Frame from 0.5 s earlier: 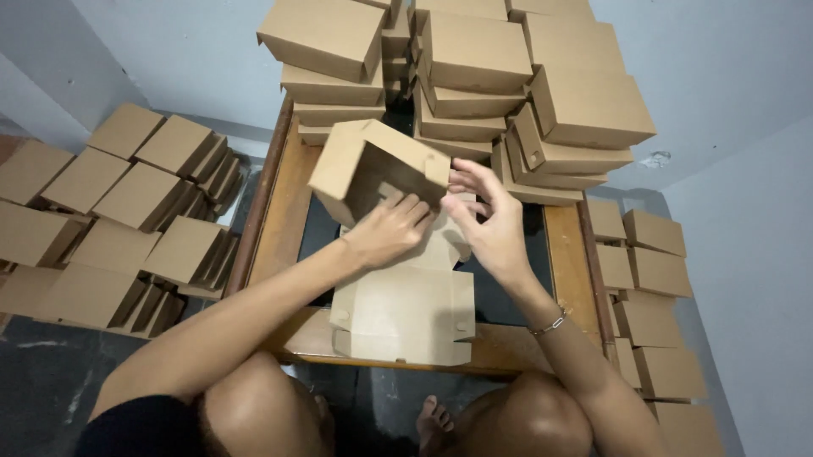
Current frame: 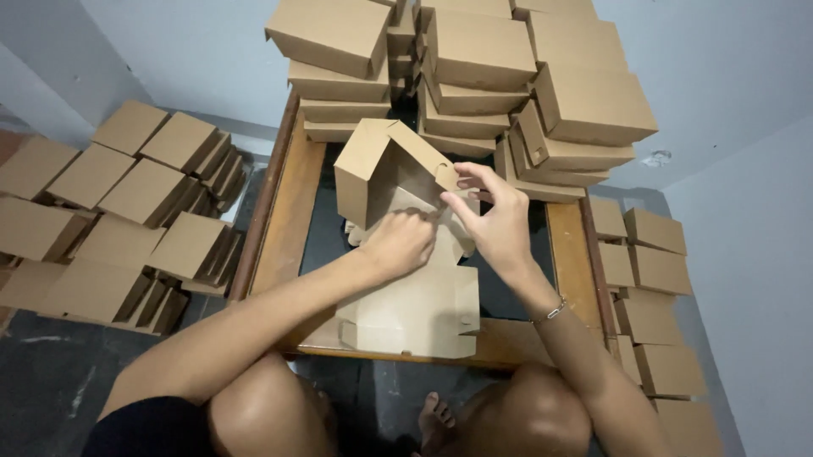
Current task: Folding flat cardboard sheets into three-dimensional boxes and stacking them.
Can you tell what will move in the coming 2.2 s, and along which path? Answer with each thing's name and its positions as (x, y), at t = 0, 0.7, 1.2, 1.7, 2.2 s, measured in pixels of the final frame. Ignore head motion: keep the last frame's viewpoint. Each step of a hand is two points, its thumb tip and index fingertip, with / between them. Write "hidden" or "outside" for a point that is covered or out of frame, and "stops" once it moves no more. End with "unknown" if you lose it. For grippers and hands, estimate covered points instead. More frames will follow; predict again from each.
partly folded brown cardboard box: (389, 174) (393, 173) (409, 183) (414, 192) (396, 184)
left hand: (430, 235)/(425, 227) (437, 168)/(440, 167) (467, 177)/(457, 172) (477, 183)/(476, 177) (447, 170)/(449, 163)
right hand: (442, 195)/(456, 165) (473, 199)/(471, 177) (474, 193)/(479, 180) (478, 169)/(472, 154) (458, 160)/(450, 160)

